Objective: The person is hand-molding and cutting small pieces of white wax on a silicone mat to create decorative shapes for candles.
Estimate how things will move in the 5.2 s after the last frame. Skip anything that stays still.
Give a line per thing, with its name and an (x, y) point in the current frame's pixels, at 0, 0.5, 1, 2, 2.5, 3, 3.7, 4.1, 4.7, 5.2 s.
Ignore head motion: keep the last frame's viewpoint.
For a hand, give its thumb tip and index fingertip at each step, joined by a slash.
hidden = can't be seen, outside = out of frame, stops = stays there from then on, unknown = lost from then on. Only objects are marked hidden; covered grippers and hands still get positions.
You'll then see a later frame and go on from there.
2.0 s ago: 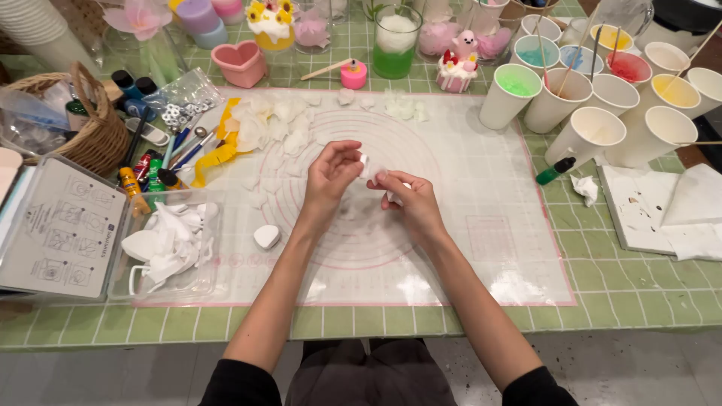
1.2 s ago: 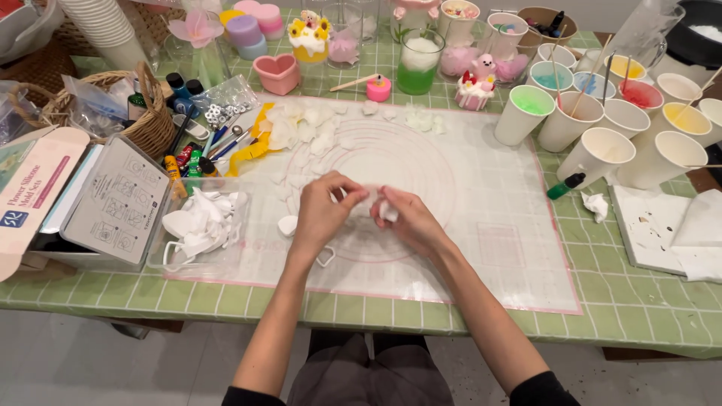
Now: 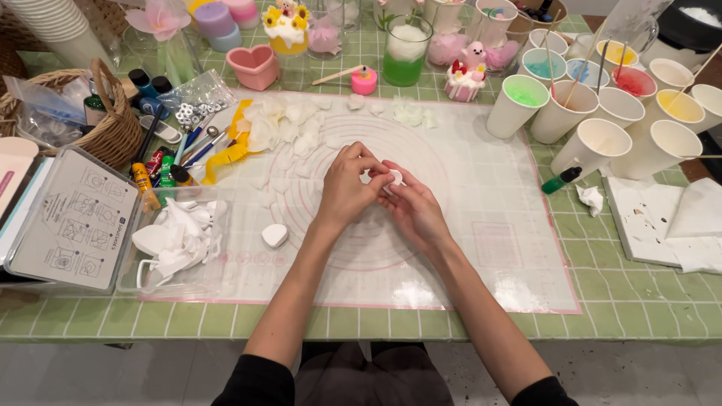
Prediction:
white silicone petal mold half: (394, 178) (390, 182) (393, 181) (394, 188) (390, 186) (394, 187) (404, 189) stops
white silicone petal mold half: (274, 235) (274, 235) (274, 235) (274, 235) (274, 240) (369, 193) (400, 187) (404, 181) (402, 173) (399, 179)
left hand: (393, 180)/(388, 174) (382, 172)/(381, 170) (385, 171)/(383, 169) (388, 179)/(383, 173) (279, 254)/(278, 225) (377, 210)/(372, 174) (395, 199)/(406, 175) (399, 192)/(404, 158) (392, 188)/(389, 158) (400, 195)/(394, 176)
right hand: (395, 185)/(382, 162) (398, 186)/(382, 165) (406, 181)/(384, 162) (400, 182)/(383, 167) (407, 173)/(382, 167) (413, 175)/(387, 168) (417, 170)/(397, 173) (422, 172)/(396, 159) (404, 184)/(399, 158) (406, 183)/(400, 173)

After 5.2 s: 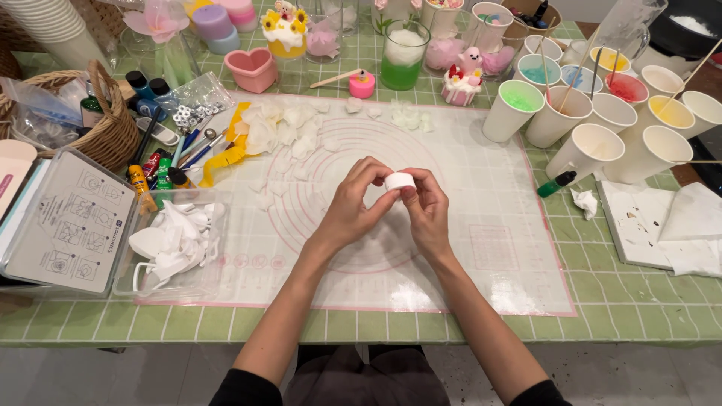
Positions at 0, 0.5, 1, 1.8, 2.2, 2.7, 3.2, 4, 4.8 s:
white silicone petal mold half: (398, 179) (401, 184) (397, 176) (388, 180) (387, 181) (361, 166) (370, 196) (362, 195) (351, 187)
left hand: (399, 195)/(393, 177) (401, 197)/(396, 190) (399, 190)/(396, 180) (384, 183)/(382, 161) (396, 196)/(391, 165) (373, 175)/(372, 161) (396, 200)/(392, 189) (389, 198)/(393, 192) (379, 187)/(378, 186)
right hand: (405, 184)/(399, 175) (409, 186)/(402, 183) (408, 183)/(398, 172) (406, 181)/(394, 159) (405, 181)/(393, 169) (421, 175)/(402, 166) (418, 177)/(398, 172) (411, 179)/(391, 176) (413, 173)/(390, 170)

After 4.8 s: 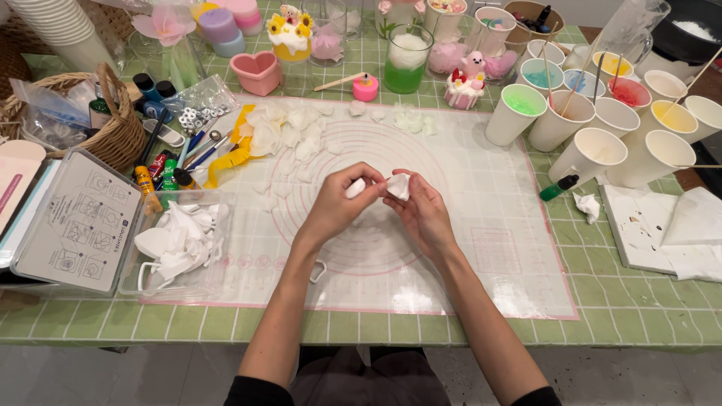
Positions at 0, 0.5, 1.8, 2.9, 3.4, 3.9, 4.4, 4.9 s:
white silicone petal mold half: (398, 186) (403, 200) (404, 208) (408, 205) (407, 205) (410, 205) (423, 197) (420, 198)
white silicone petal mold half: (354, 188) (365, 194) (345, 185) (345, 185) (342, 184) (326, 202) (309, 220) (292, 238)
thin translucent white wax petal: (395, 184) (398, 181) (378, 184) (382, 183) (376, 178) hidden hidden hidden
left hand: (383, 188)/(382, 188) (390, 189)/(385, 185) (371, 181)/(366, 189) (378, 184)/(371, 186) (367, 180)/(362, 183) (267, 164)/(257, 163) (298, 209)/(289, 204) (318, 286)/(324, 267)
right hand: (416, 175)/(393, 172) (398, 186)/(388, 195) (382, 198)/(382, 191) (384, 194)/(388, 190) (382, 198)/(386, 186) (386, 198)/(387, 191) (403, 185)/(398, 183) (418, 176)/(400, 185)

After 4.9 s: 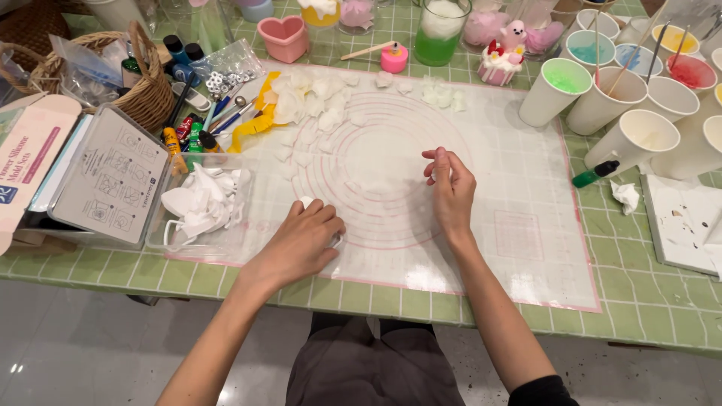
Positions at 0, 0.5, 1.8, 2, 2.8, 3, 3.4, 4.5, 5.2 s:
white petal-shaped outline cutter: (336, 239) (362, 154) (363, 157) (363, 157) (359, 158) (361, 164) hidden hidden (392, 136)
white silicone petal mold half: (441, 175) (438, 176) hidden hidden hidden hidden hidden (415, 205) (415, 159)
left hand: (330, 255)/(337, 237) (372, 168)/(368, 152) (358, 162)/(358, 150) (355, 162)/(355, 152) (354, 164)/(355, 153) (360, 159)/(356, 154) (360, 155)/(359, 148) (365, 140)/(353, 129) (383, 132)/(390, 134)
right hand: (441, 150)/(422, 159) (421, 161)/(416, 158) (363, 167)/(371, 155) (363, 168)/(371, 155) (364, 168)/(369, 155) (382, 177)/(392, 157) (392, 193)/(400, 176) (387, 205)/(404, 179) (387, 148)/(394, 122)

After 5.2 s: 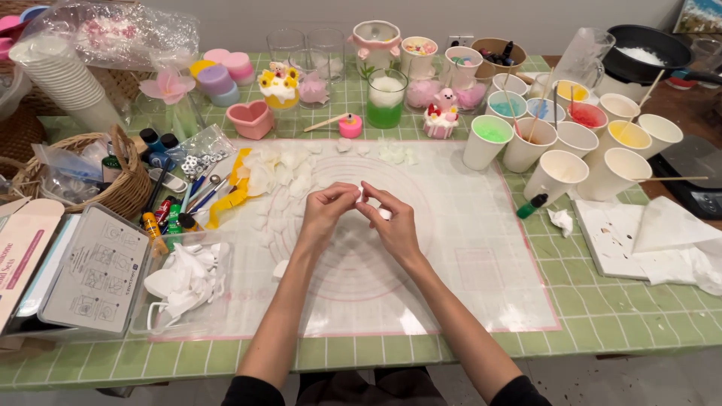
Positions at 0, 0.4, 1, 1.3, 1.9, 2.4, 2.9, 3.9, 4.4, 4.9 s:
white petal-shaped outline cutter: (361, 195) (360, 197) (357, 200) (355, 196) (323, 197) (320, 200) (335, 206) (338, 210) hidden hidden
white silicone petal mold half: (385, 213) (383, 216) (387, 215) (385, 215) (380, 219) (376, 213) (366, 209) (363, 212) (359, 207) (358, 208)
white silicone petal mold half: (280, 268) (280, 268) (280, 268) (280, 268) (280, 268) (280, 268) (280, 268) (280, 268) (280, 268) (284, 253)
left hand: (353, 193)/(359, 194) (353, 199)/(360, 202) (353, 196)/(359, 199) (354, 195)/(354, 192) (316, 181)/(328, 185) (346, 198)/(347, 200) (359, 203)/(359, 205) (357, 207)/(350, 205) (268, 231)/(266, 216) (283, 269)/(290, 249)
right hand: (358, 207)/(361, 183) (358, 210)/(363, 190) (364, 202)/(364, 190) (363, 204)/(358, 203) (367, 206)/(361, 206) (381, 206)/(370, 194) (378, 199)/(359, 195) (360, 214)/(353, 204) (361, 208)/(354, 195) (372, 201)/(354, 196)

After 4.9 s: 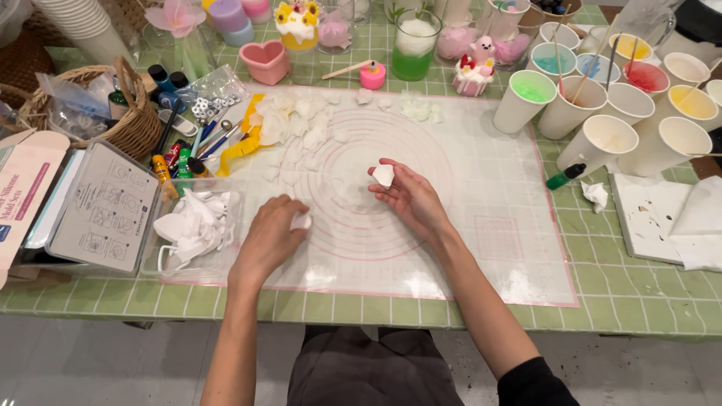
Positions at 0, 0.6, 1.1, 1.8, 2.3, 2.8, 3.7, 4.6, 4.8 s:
white silicone petal mold half: (384, 175) (401, 177) (398, 175) (397, 170) (397, 175) (393, 180) (393, 169) (394, 175) (398, 173)
white silicone petal mold half: (300, 221) (393, 170) (400, 171) (399, 160) (393, 165) (390, 171) (384, 165) (353, 178) (360, 181)
left hand: (298, 234)/(306, 214) (400, 181)/(393, 160) (405, 185)/(398, 160) (399, 173)/(392, 145) (396, 176)/(397, 161) (391, 179)/(392, 175) (380, 162)/(378, 147) (382, 166)/(381, 158) (387, 179)/(389, 170)
right hand: (400, 168)/(381, 161) (415, 160)/(389, 158) (410, 163)/(393, 156) (399, 175)/(398, 151) (399, 176)/(394, 160) (396, 180)/(391, 166) (404, 171)/(392, 151) (406, 170)/(390, 162) (408, 166)/(391, 159)

